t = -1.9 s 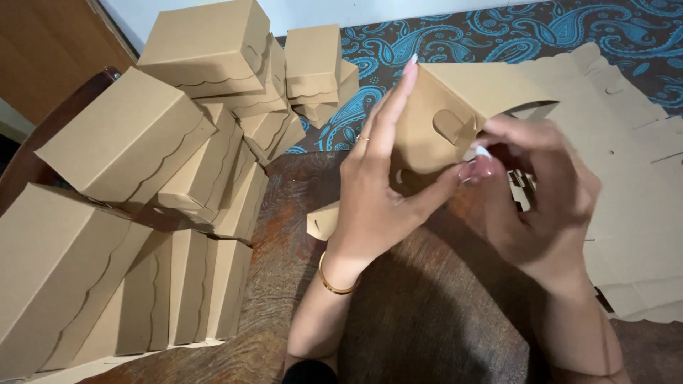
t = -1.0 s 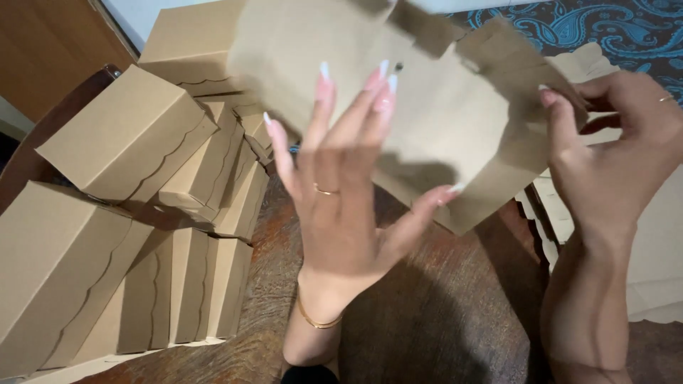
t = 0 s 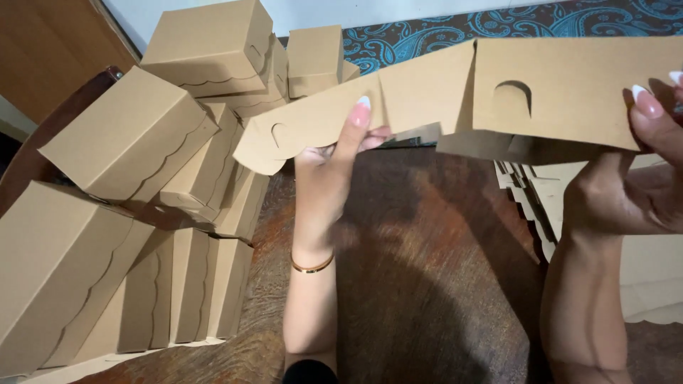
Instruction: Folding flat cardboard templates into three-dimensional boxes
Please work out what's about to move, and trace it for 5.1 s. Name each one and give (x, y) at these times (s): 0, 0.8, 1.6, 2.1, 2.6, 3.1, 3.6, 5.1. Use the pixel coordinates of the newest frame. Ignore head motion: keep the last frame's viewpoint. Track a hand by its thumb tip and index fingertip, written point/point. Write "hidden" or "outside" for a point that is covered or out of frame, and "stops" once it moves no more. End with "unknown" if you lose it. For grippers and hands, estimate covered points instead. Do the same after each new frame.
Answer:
brown cardboard box with scalloped lid: (470, 101) (409, 117) (394, 113) (405, 114) (403, 114) (404, 114) (407, 113) (395, 142)
left hand: (365, 110)/(378, 110) (396, 118)/(389, 104) (432, 139)/(385, 79) (451, 159)/(438, 137) (448, 160)/(420, 87) (448, 160)/(417, 85) (450, 160)/(418, 88) (438, 140)/(424, 133)
right hand: (632, 93)/(641, 110) (513, 126)/(458, 113) (483, 119)/(481, 125) (493, 114)/(488, 134) (482, 117)/(479, 135) (481, 117)/(480, 136) (479, 115)/(482, 136) (473, 130)/(448, 103)

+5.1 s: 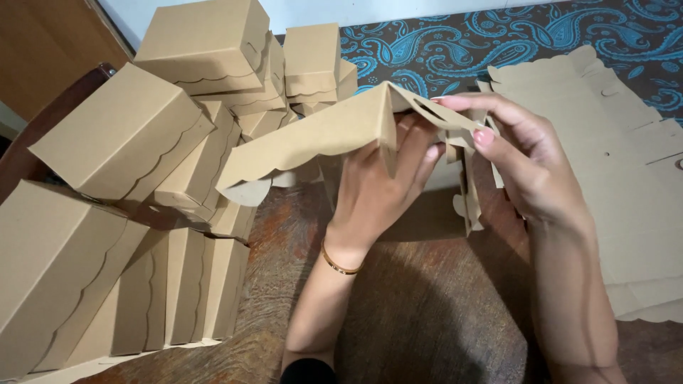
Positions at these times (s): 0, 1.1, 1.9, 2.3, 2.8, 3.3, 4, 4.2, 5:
brown cardboard box with scalloped lid: (395, 144) (463, 135) (449, 161) (446, 129) (455, 114) (491, 115) (498, 111) (496, 111) (448, 128)
left hand: (438, 142)/(423, 135) (426, 158)/(389, 79) (447, 142)/(428, 72) (442, 149)/(391, 78) (452, 156)/(408, 73) (449, 188)/(439, 135) (447, 186)/(461, 140) (445, 192)/(449, 140) (453, 137)/(406, 130)
right hand: (474, 133)/(448, 105) (524, 126)/(518, 101) (485, 126)/(469, 120) (513, 97)/(500, 97) (464, 139)/(469, 108) (567, 81)/(547, 115) (517, 104)/(530, 89) (512, 103)/(527, 90) (452, 133)/(441, 114)

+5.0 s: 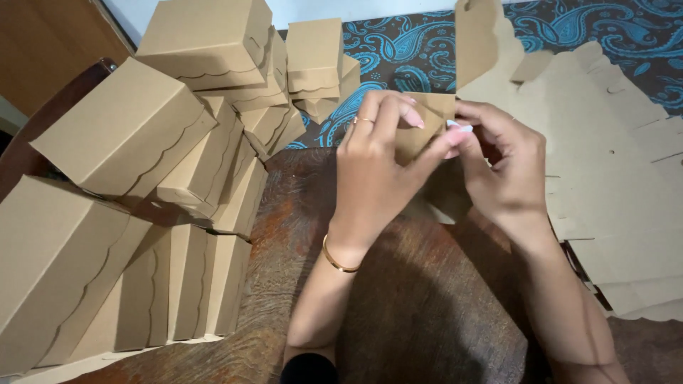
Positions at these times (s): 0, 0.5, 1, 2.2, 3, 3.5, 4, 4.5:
brown cardboard box with scalloped lid: (454, 123) (459, 121) (446, 121) (455, 120) (439, 108) (456, 109) (436, 104) (444, 89)
left hand: (459, 132)/(411, 125) (419, 113)/(403, 131) (426, 113)/(409, 145) (460, 135)/(432, 89) (381, 108)/(365, 68) (399, 125)/(365, 72) (353, 120)/(353, 98) (389, 110)/(362, 132)
right hand: (457, 128)/(447, 109) (464, 121)/(454, 104) (451, 132)/(438, 112) (458, 152)/(446, 140) (595, 96)/(617, 26) (519, 110)/(511, 68) (475, 132)/(505, 123) (520, 126)/(505, 110)

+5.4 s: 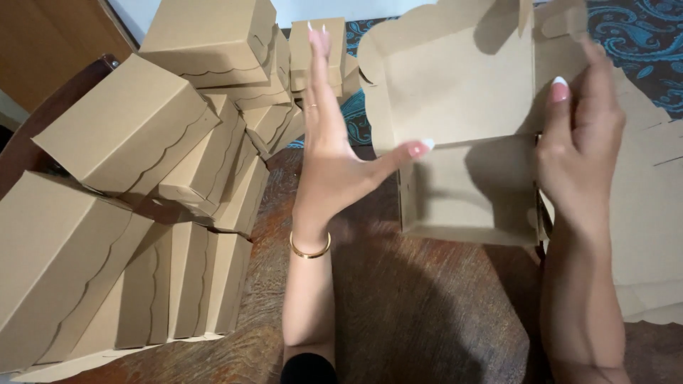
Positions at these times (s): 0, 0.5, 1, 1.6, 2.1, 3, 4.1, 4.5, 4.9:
brown cardboard box with scalloped lid: (464, 139) (458, 144) (455, 134) (422, 145) (423, 151) (422, 157) (464, 146) (464, 157) (460, 146)
left hand: (424, 146)/(312, 35) (387, 104)/(405, 71) (424, 116)/(413, 69) (425, 114)/(437, 79) (431, 115)/(440, 83) (435, 119)/(455, 85) (387, 93)/(359, 75) (399, 103)/(379, 104) (445, 120)/(412, 108)
right hand: (566, 86)/(579, 35) (525, 144)/(472, 79) (493, 117)/(462, 90) (470, 110)/(470, 112) (465, 116)/(468, 115) (457, 134)/(479, 80) (557, 97)/(593, 50) (561, 75)/(593, 77) (487, 120)/(484, 112)

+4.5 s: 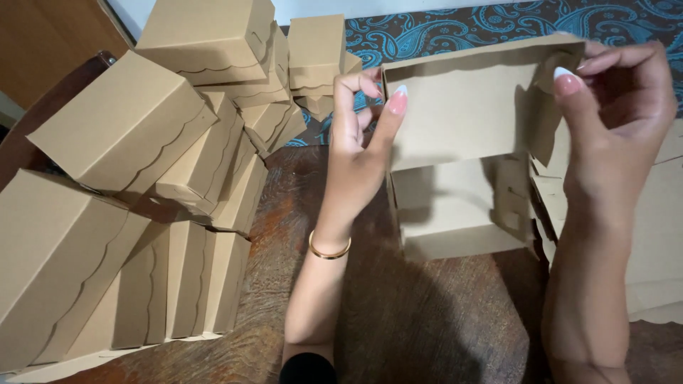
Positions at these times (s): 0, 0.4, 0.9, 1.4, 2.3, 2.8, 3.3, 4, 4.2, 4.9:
brown cardboard box with scalloped lid: (464, 155) (460, 144) (473, 155) (447, 150) (435, 139) (437, 149) (442, 160) (450, 170) (471, 160) (463, 121)
left hand: (399, 100)/(378, 101) (446, 118)/(412, 106) (471, 135)/(451, 126) (443, 121)/(438, 131) (463, 153)/(460, 118) (471, 143)/(466, 126) (467, 140)/(455, 126) (498, 164)/(469, 79) (506, 210)/(460, 76) (370, 91)/(358, 137)
right hand: (562, 72)/(595, 74) (487, 117)/(485, 110) (490, 116)/(490, 105) (477, 122)/(468, 127) (476, 125)/(482, 111) (487, 132)/(490, 113) (495, 134)/(487, 115) (494, 115)/(497, 110) (536, 99)/(543, 96) (547, 123)/(669, 12)

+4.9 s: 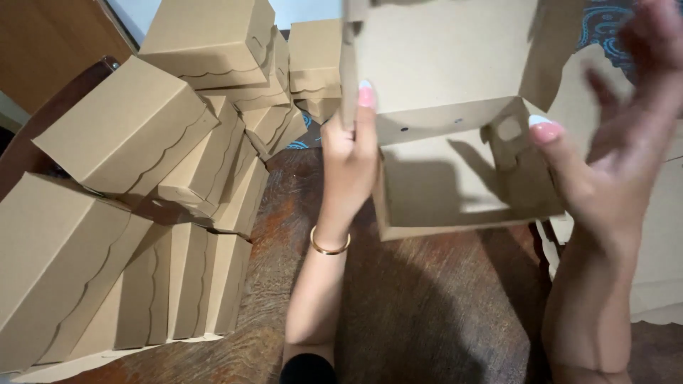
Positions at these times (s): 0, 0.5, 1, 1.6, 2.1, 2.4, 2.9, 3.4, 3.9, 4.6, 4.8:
brown cardboard box with scalloped lid: (459, 123) (471, 133) (466, 121) (463, 116) (469, 112) (481, 122) (477, 121) (482, 116) (486, 111) (472, 111) (480, 127)
left hand: (367, 93)/(355, 139) (368, 94)/(360, 68) (357, 111)/(336, 80) (337, 99)/(338, 73) (362, 99)/(332, 45) (362, 126)/(367, 76) (343, 120)/(357, 91) (357, 122)/(371, 97) (367, 143)/(367, 93) (413, 147)/(368, 69) (424, 161)/(392, 80)
right hand: (541, 124)/(658, 15) (585, 76)/(558, 86) (559, 86)/(601, 31) (597, 118)/(534, 89) (645, 170)/(545, 39) (652, 109)/(519, 52) (604, 122)/(559, 71) (594, 108)/(540, 62) (576, 102)/(523, 72) (559, 129)/(610, 23) (581, 147)/(593, 13)

